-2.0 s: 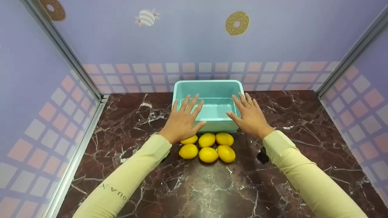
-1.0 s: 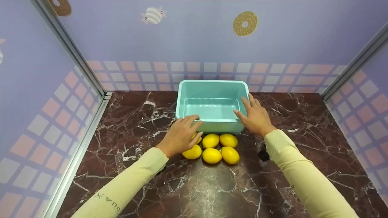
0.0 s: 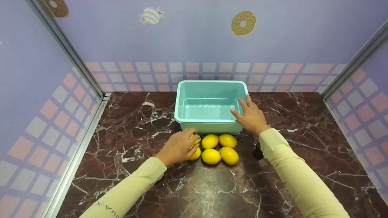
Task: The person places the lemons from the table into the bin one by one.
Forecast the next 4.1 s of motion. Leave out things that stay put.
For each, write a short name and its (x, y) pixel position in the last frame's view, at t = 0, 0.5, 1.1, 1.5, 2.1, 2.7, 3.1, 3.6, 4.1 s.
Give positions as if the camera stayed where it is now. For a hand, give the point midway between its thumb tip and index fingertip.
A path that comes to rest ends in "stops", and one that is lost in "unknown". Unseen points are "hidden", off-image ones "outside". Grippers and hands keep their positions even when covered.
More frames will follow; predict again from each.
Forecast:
left hand: (196, 139) (196, 141) (195, 144) (195, 146) (195, 147) (196, 148) (196, 149) stops

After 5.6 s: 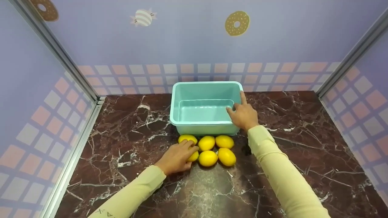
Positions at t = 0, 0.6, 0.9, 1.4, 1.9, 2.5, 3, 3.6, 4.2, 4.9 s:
yellow lemon: (190, 154) (191, 153) (190, 152) (191, 151) (193, 149) (194, 147) (195, 145) (197, 142) (199, 139) (196, 136)
left hand: (192, 153) (192, 151) (191, 150) (192, 149) (194, 147) (195, 145) (196, 143) (198, 140) (199, 137) (197, 135)

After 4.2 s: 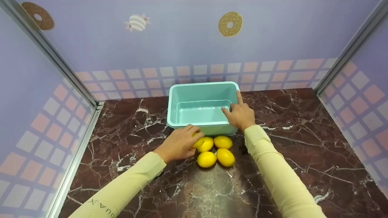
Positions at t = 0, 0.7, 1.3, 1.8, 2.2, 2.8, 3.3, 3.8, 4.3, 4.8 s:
yellow lemon: (196, 140) (193, 138) (193, 135) (193, 133) (192, 131) (193, 127) (193, 124) (194, 123) (193, 120) (193, 116)
left hand: (197, 139) (194, 136) (194, 133) (194, 132) (192, 130) (192, 125) (193, 123) (194, 121) (193, 120) (193, 116)

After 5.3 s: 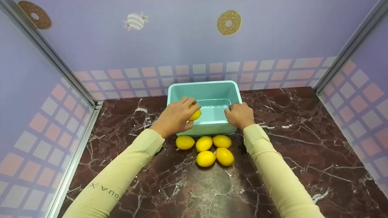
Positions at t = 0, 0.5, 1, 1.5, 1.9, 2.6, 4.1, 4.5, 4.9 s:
yellow lemon: (193, 113) (193, 112) (194, 111) (194, 110) (195, 109) (197, 106) (203, 102) stops
left hand: (193, 112) (194, 111) (196, 110) (196, 108) (197, 107) (199, 105) (206, 102) stops

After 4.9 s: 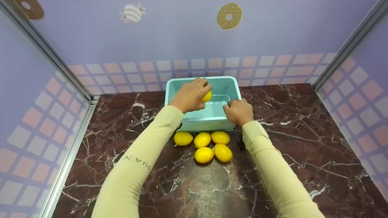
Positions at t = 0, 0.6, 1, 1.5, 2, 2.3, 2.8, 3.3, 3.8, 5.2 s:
yellow lemon: (204, 95) (206, 93) (206, 93) (206, 97) (217, 118) stops

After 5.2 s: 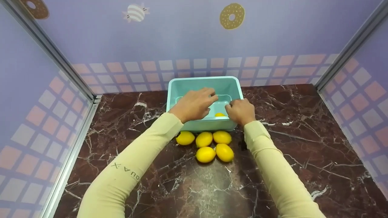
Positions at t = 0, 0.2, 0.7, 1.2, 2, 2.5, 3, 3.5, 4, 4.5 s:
left hand: (209, 102) (210, 103) (209, 106) (206, 109) (204, 114) (203, 116) (203, 119) (203, 122) (204, 126) (204, 129)

